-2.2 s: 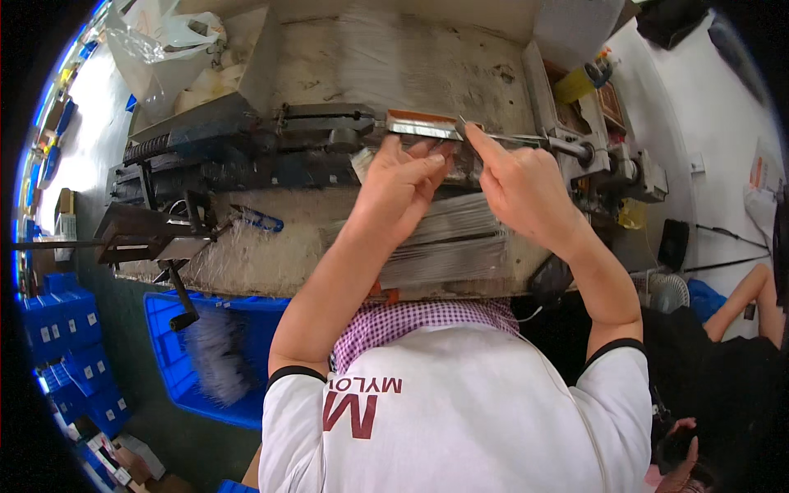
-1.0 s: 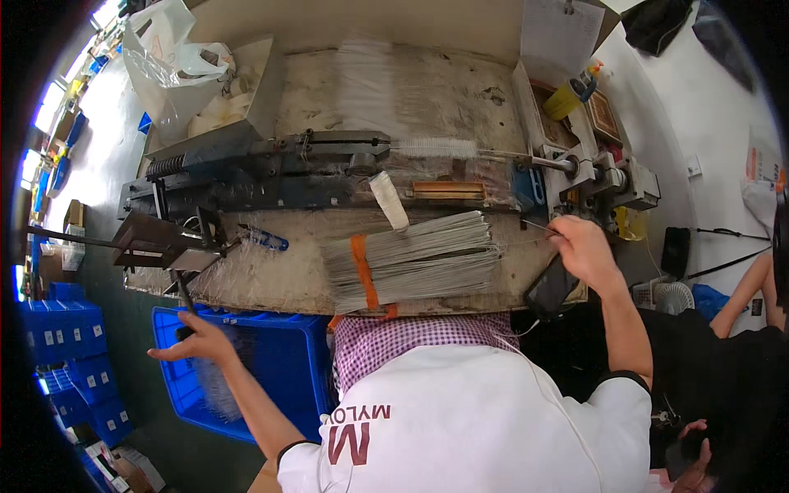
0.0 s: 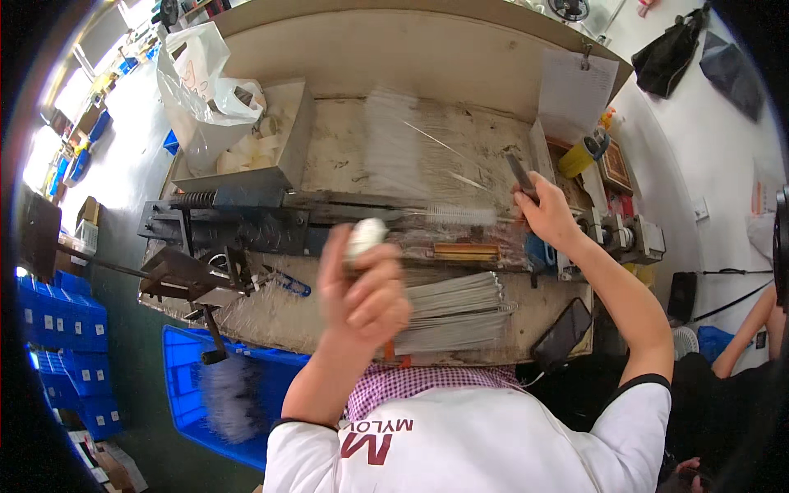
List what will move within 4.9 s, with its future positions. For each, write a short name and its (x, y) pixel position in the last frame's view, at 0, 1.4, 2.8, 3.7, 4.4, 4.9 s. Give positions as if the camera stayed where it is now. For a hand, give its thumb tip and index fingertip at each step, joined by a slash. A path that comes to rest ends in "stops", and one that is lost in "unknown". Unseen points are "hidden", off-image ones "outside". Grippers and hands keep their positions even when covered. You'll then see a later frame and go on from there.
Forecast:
orange-brown wooden bristle holder: (466, 250) (466, 250) (473, 242) (510, 175) (461, 210) (462, 208)
flat metal blade: (521, 176) (483, 211) (501, 231) (537, 180) (481, 185) (500, 162)
white-wrapped clamp lever: (365, 238) (384, 254) stops
wire brush stem: (454, 152) (444, 214) (451, 219) stops
tuft of white bristles: hidden hidden (261, 271) (495, 215) (429, 213) (433, 215)
left hand: (344, 230)/(360, 261) (411, 216)/(427, 217) (260, 276)/(275, 279) (492, 223)/(497, 239) (433, 211)/(446, 230) (458, 223)/(466, 215)
right hand: (517, 193)/(518, 190) (471, 217)/(463, 208) (502, 236)/(493, 220) (532, 188)/(527, 183) (482, 207)/(487, 206) (508, 181)/(505, 181)

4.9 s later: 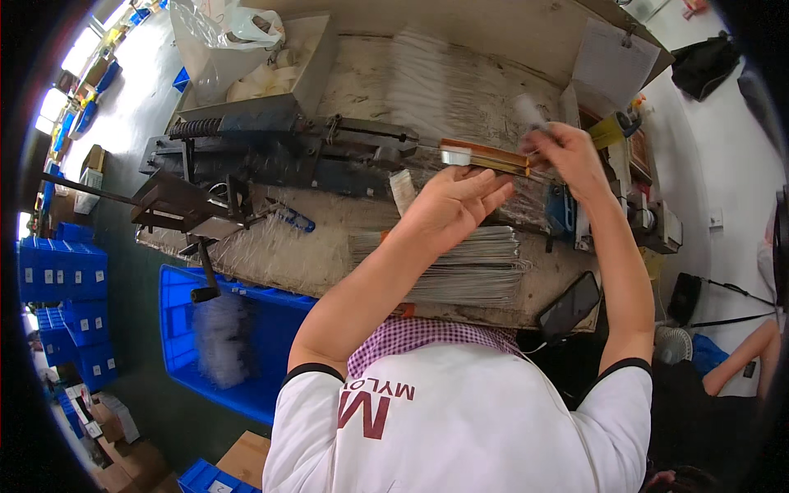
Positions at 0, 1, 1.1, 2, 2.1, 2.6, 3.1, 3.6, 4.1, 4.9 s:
orange-brown wooden bristle holder: (486, 157) (468, 147) (466, 148) (466, 148) (464, 147) (467, 147) (470, 148) (467, 147) (474, 150) (466, 155)
flat metal blade: (531, 116) (483, 143) (473, 147) (477, 156) (464, 157) (470, 152) (489, 140) (483, 147) (529, 147) (503, 157)
tuft of white bristles: (456, 157) (457, 153) (457, 156) (459, 158) (456, 160) (462, 158) (469, 159) (466, 157) (472, 158) (466, 160)
left hand: (483, 168)/(491, 163) (479, 189)/(477, 154) (479, 189)/(477, 154) (473, 186)/(467, 157) (474, 186)/(468, 157) (476, 184)/(472, 155) (474, 184)/(466, 151) (471, 179)/(465, 150) stops
right hand: (538, 137)/(534, 137) (504, 155)/(506, 147) (500, 155)/(501, 147) (510, 164)/(508, 158) (496, 160)/(495, 155) (504, 160)/(501, 155) (512, 157)/(512, 149) (509, 157)/(508, 150) (543, 168)/(540, 144) (523, 193)/(515, 153)

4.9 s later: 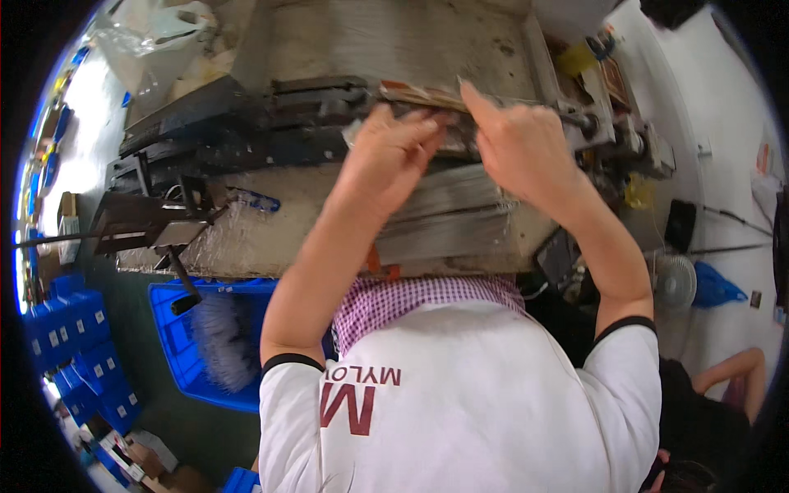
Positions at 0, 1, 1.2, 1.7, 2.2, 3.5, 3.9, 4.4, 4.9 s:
orange-brown wooden bristle holder: (422, 95) (448, 132) stops
flat metal blade: (462, 89) (526, 196) (545, 187) (545, 183) (723, 117) (552, 89) (470, 99) (384, 86) (386, 83)
white-wrapped clamp lever: (353, 133) (353, 133) (353, 133) (353, 133) (385, 146) (326, 154) (326, 154) (298, 152) (369, 137)
black cutter lever handle: (185, 303) (184, 306) (166, 322) (189, 294) (186, 300) stops
wire brush stem: hidden (506, 191) (537, 175) (618, 134) (686, 99) (473, 76) (427, 97) (478, 98) (494, 97)
tuft of white bristles: (422, 100) (442, 93) (442, 93) (442, 93) (442, 93) hidden hidden hidden hidden
left hand: (428, 118)/(418, 93) (183, 283)/(151, 315) (158, 299)/(138, 332) (190, 274)/(158, 297) (393, 163)/(384, 143) (392, 57)/(415, 62) (369, 93)/(396, 93) (314, 148)/(342, 139) (394, 146)/(382, 137)
right hand: (492, 124)/(475, 82) (537, 204)/(534, 197) (563, 205)/(563, 201) (548, 201)/(548, 189) (689, 116)/(685, 113) (571, 89)/(554, 79) (467, 104)/(456, 97) (386, 92)/(383, 89) (405, 89)/(394, 79)

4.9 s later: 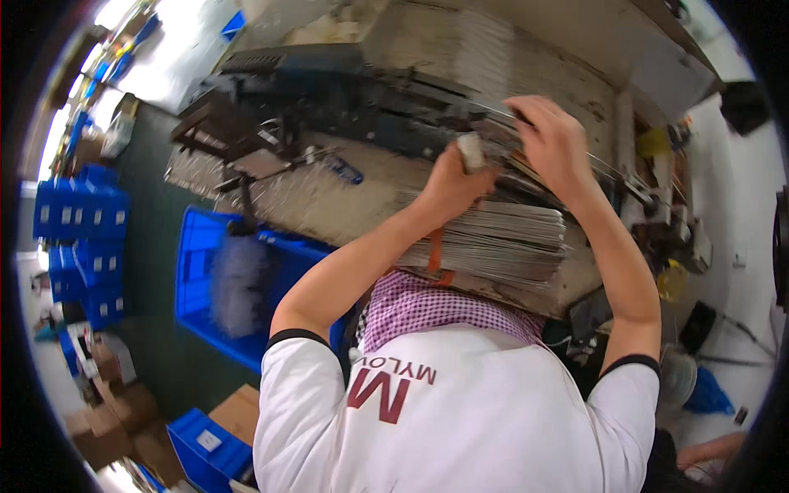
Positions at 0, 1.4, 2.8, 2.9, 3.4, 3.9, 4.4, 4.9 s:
orange-brown wooden bristle holder: (523, 163) (590, 116) (538, 135) (538, 135) (531, 131) (530, 129) stops
flat metal blade: (505, 112) (619, 131) (643, 149) (598, 161) (537, 131) (541, 140) (540, 139) (529, 132)
wire brush stem: (589, 158) (550, 140) stops
tuft of white bristles: hidden (591, 163) (520, 133) (520, 133) (518, 133) (512, 131) stops
left hand: (489, 169)/(479, 157) (580, 160)/(580, 180) (538, 161)/(533, 138) stops
right hand: (520, 124)/(514, 111) (618, 146)/(615, 140) (647, 166)/(645, 154) (621, 169)/(622, 161) (560, 146)/(562, 137) (570, 148)/(571, 141) (572, 151)/(574, 146) (558, 141)/(560, 136)

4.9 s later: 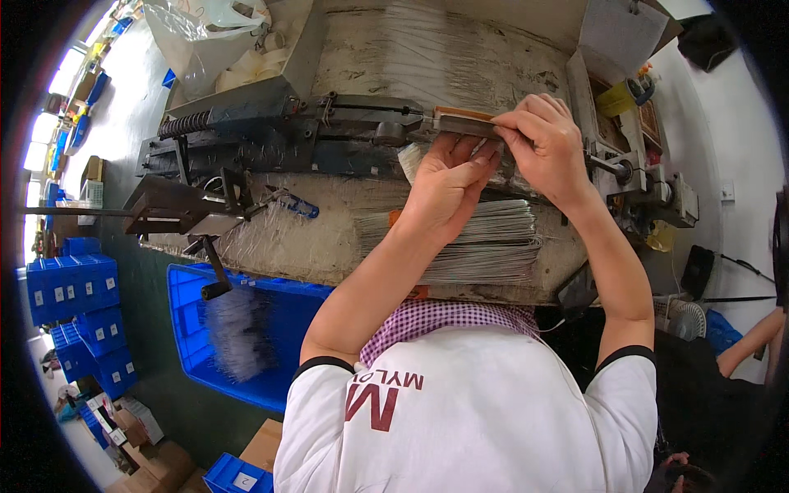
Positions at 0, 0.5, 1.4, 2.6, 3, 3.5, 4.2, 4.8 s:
orange-brown wooden bristle holder: (471, 116) (471, 114) (481, 119) (484, 119) (476, 119) (472, 123) (499, 170) (499, 170)
flat metal blade: (471, 126) (474, 125) (530, 137) (540, 151) (534, 143) (512, 135) (575, 233) (688, 196)
black cutter lever handle: (216, 290) (216, 290) (216, 290) (216, 290) (216, 290) (216, 290) (216, 290) (174, 308)
tuft of white bristles: (451, 128) (449, 124) (471, 127) (480, 128) (473, 129) (470, 132) (488, 125) (488, 125)
left hand: (485, 162)/(476, 124) (486, 161)/(476, 120) (482, 157)/(465, 116) (474, 158)/(457, 121) (476, 161)/(450, 110) (474, 162)/(458, 121) (495, 219)/(468, 181) (173, 286)/(157, 305)
right hand: (504, 128)/(505, 122) (513, 128)/(512, 122) (561, 140)/(562, 134) (554, 156)/(551, 150) (553, 171)/(546, 132) (533, 182)/(526, 140) (571, 243)/(573, 230) (703, 203)/(700, 191)

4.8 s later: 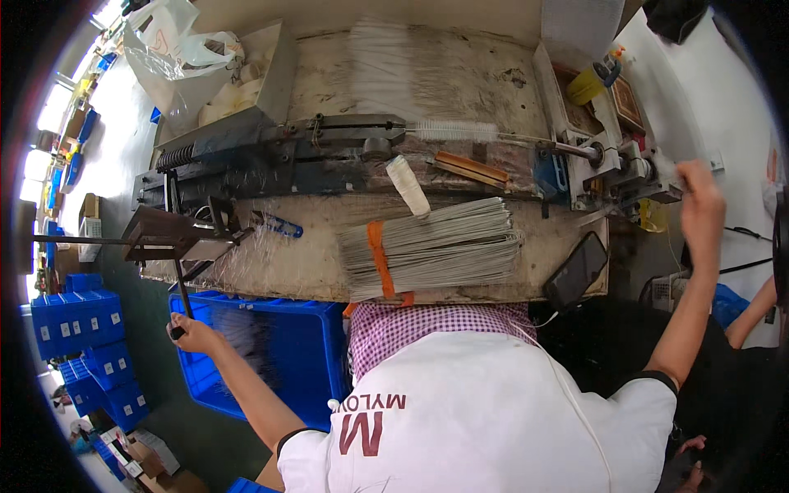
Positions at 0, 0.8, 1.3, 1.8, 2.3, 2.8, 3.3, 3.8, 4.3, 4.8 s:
orange-brown wooden bristle holder: (471, 170) (471, 170) (471, 170) (471, 170) (471, 170) (471, 170) (471, 170) (480, 165) (491, 186) (518, 90)
flat metal blade: (668, 170) (523, 95) (489, 16) (511, 97) (519, 138) (411, 131) (407, 123) (506, 157) (527, 183) (548, 91)
white-wrapped clamp lever: (408, 186) (394, 165) (330, 187) (354, 178) (354, 178) (364, 187) (378, 172) (378, 186) stops
black cutter lever handle: (178, 332) (210, 311) stops
wire brush stem: (471, 133) (468, 135) (440, 23) hidden hidden hidden hidden hidden hidden hidden
wire brush stem: (597, 214) (447, 63) outside (438, 44) (468, 139) (498, 139) (500, 136) (453, 137) stops
tuft of white bristles: (455, 131) (458, 134) (432, 21) hidden hidden hidden hidden hidden hidden hidden
tuft of white bristles: hidden hidden hidden hidden hidden hidden hidden (256, 214) (252, 227) (514, 138)
left hand: (175, 310)/(161, 330) (371, 152)/(410, 165) (318, 227)/(360, 220) (411, 118)/(432, 114) (395, 128)/(421, 132) (382, 181)/(411, 181) (407, 177)/(394, 170) (257, 220)/(273, 222) (254, 230)/(270, 233) (502, 139)/(509, 158)
right hand: (684, 175)/(679, 164) (523, 113)/(521, 113) (493, 33)/(494, 33) (533, 95)/(518, 84) (522, 139)/(514, 127) (415, 135)/(411, 126) (422, 132)/(411, 118) (510, 167)/(503, 147) (528, 182)/(526, 173) (538, 110)/(533, 105)

